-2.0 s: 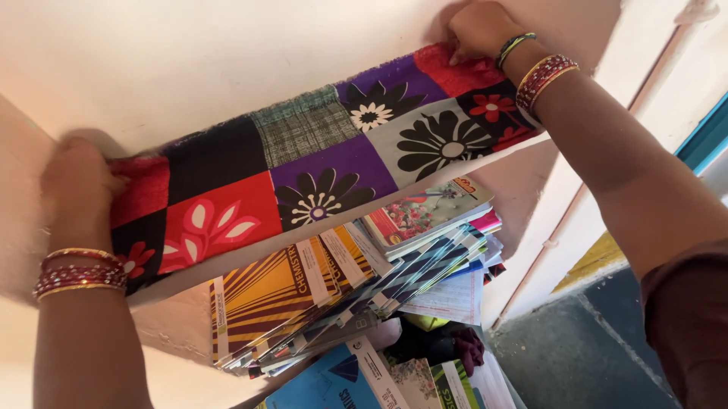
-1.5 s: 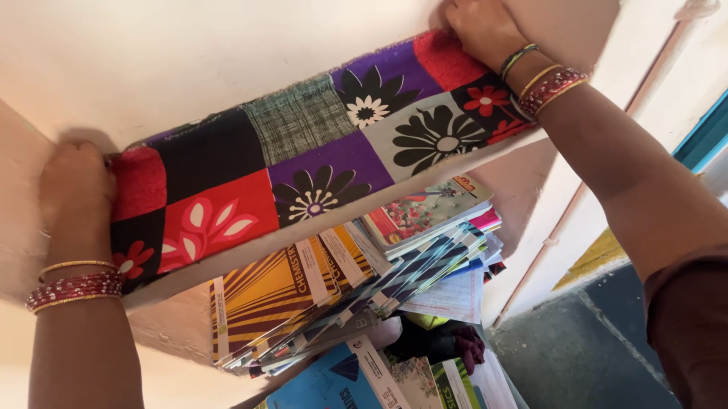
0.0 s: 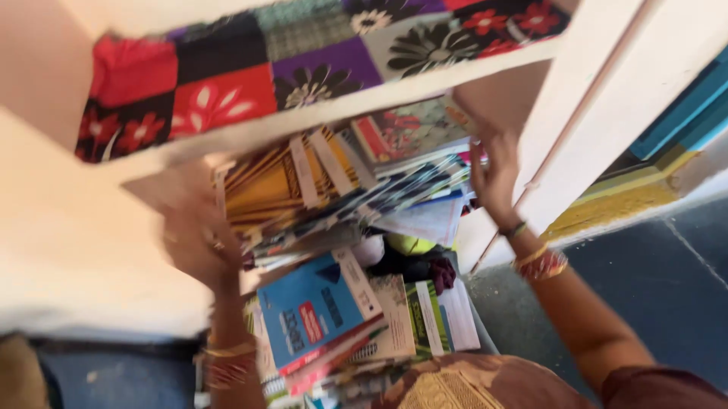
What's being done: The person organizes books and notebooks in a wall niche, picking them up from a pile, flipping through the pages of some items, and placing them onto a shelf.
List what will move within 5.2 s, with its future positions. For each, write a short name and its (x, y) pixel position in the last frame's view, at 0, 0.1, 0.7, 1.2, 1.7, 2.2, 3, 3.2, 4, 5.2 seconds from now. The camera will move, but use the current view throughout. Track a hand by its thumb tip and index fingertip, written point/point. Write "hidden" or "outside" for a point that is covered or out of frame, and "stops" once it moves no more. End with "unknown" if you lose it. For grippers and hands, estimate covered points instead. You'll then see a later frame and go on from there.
blue EAPCET mathematics book: (318, 308) (318, 308) (326, 285) (327, 291) (349, 313) (346, 327) (407, 315) (405, 295) (444, 275) (472, 229)
left hand: (213, 207)/(215, 206) (258, 265)/(260, 262) (298, 339)/(284, 341) (307, 344)/(296, 345) (341, 369)/(348, 367) (343, 351)/(340, 348) (390, 361)/(370, 347) (382, 347)/(370, 332) (407, 275)/(405, 261) (432, 251)/(446, 245)
right hand: (476, 143)/(477, 130) (445, 193)/(445, 184) (379, 293)/(380, 274) (368, 279)/(376, 283) (386, 307)/(405, 283) (383, 300)/(387, 293) (472, 303)/(439, 275) (503, 290)/(457, 257) (473, 297)/(470, 258) (575, 244)/(542, 222)

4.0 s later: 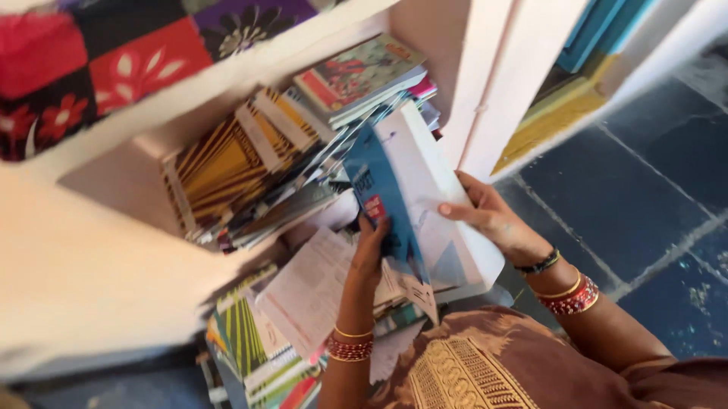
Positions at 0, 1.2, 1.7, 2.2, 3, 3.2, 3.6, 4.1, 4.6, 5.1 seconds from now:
blue EAPCET mathematics book: (415, 204) (436, 152) (441, 148) (459, 141) (499, 96) (502, 66) outside outside outside outside
left hand: (382, 217)/(377, 206) (401, 190)/(414, 183) (417, 178)/(433, 172) (436, 143)/(434, 137) (413, 93)/(416, 84) (403, 84)/(398, 61) outside outside outside outside
right hand: (443, 210)/(435, 180) (524, 140)/(494, 130) (525, 141)/(496, 126) (493, 223)/(496, 180) (600, 80)/(560, 85) (599, 73)/(563, 71) outside outside outside outside

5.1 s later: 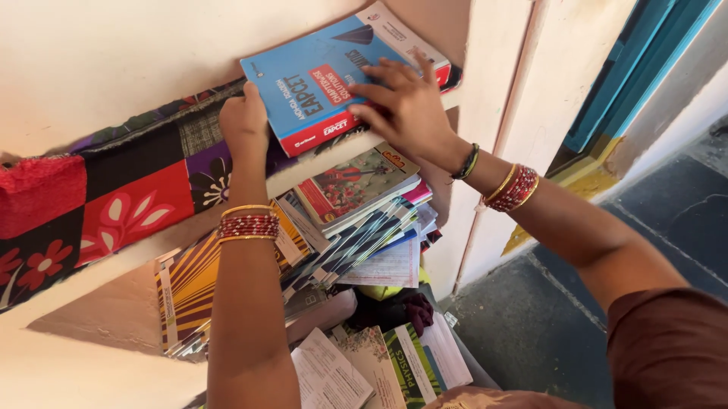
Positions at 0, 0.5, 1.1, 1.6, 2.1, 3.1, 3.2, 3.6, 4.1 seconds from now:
coverless physics book with red spine: (328, 374) (328, 374) (328, 374) (328, 374) (328, 374) (328, 374) (328, 374) (328, 374) outside
left hand: (247, 83)/(260, 112) (257, 77)/(262, 93) (270, 92)/(248, 84) (268, 94)/(242, 74) (265, 102)/(253, 83) (286, 206)/(247, 177) (304, 233)/(262, 208) (367, 332)/(333, 305) (347, 386)/(312, 373)
right hand: (355, 113)/(359, 90) (377, 101)/(384, 73) (367, 73)/(353, 66) (322, 77)/(321, 60) (329, 86)/(330, 68) (379, 102)/(386, 64) (374, 133)/(387, 90) (358, 299)/(361, 267) (366, 354)/(371, 329)

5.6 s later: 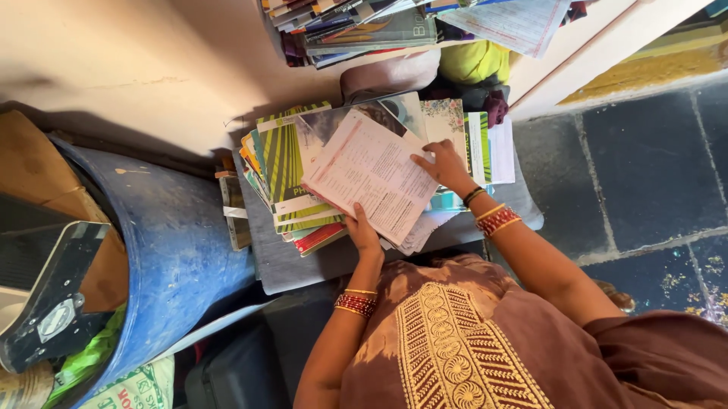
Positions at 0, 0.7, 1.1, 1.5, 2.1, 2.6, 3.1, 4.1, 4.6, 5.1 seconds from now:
coverless physics book with red spine: (371, 176) (359, 164) (357, 153) (375, 169) (380, 166) (381, 171) (381, 171) (452, 195) outside outside
left hand: (356, 207)/(358, 204) (362, 180)/(346, 177) (380, 177)/(356, 177) (351, 179)/(346, 179) (340, 174)/(345, 177) (313, 168)/(346, 170) (349, 185)/(348, 169) (361, 193)/(385, 196) (533, 56)/(522, 13) outside
right hand: (414, 157)/(426, 146) (398, 189)/(403, 171) (361, 223)/(370, 199) (415, 175)/(428, 172) (434, 181)/(421, 186) (439, 184)/(421, 190) (452, 199)/(413, 202) (507, 215)/(501, 197) outside unknown

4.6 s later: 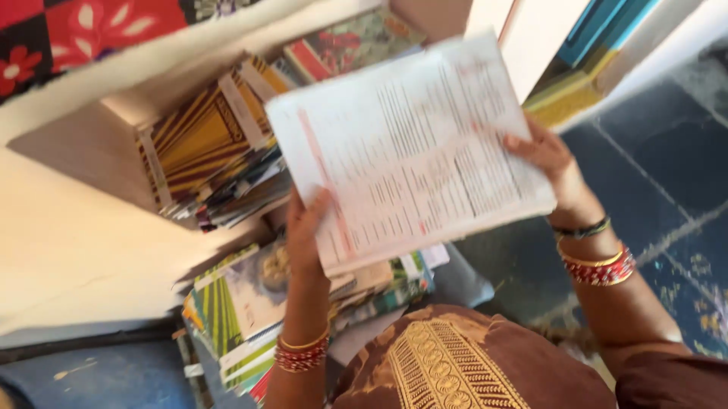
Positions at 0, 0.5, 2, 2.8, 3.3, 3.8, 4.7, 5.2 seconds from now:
coverless physics book with red spine: (409, 153) outside outside outside outside hidden hidden hidden
spiral notebook with picture cover: (268, 278) (268, 278) (268, 278) (268, 278) (268, 278) (268, 278) (268, 278) (288, 244)
left hand: (325, 196)/(317, 165) outside outside outside outside (340, 129)/(298, 111) (333, 275)/(304, 267) (292, 278)/(251, 286)

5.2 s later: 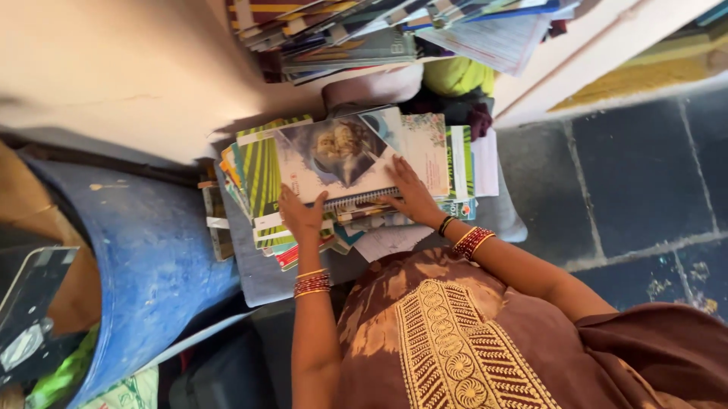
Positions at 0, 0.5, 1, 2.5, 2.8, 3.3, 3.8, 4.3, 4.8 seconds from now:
spiral notebook with picture cover: (341, 157) (368, 171) (374, 184) (381, 190) (376, 196) (347, 195) (307, 202) (293, 214) (288, 220)
left hand: (327, 193)/(281, 185) (327, 205)/(289, 191) (351, 214)/(317, 197) (337, 198)/(332, 209) (349, 207)/(339, 218) (325, 208)/(323, 219) (311, 214)/(284, 214) (291, 218)/(288, 212) (318, 202)/(314, 195)
right hand: (383, 199)/(388, 164) (407, 180)/(417, 161) (434, 175)/(436, 163) (410, 202)/(410, 194) (392, 236)/(390, 236) (401, 191)/(401, 182) (371, 211)/(375, 204) (362, 202)/(364, 201) (365, 212)/(354, 183)

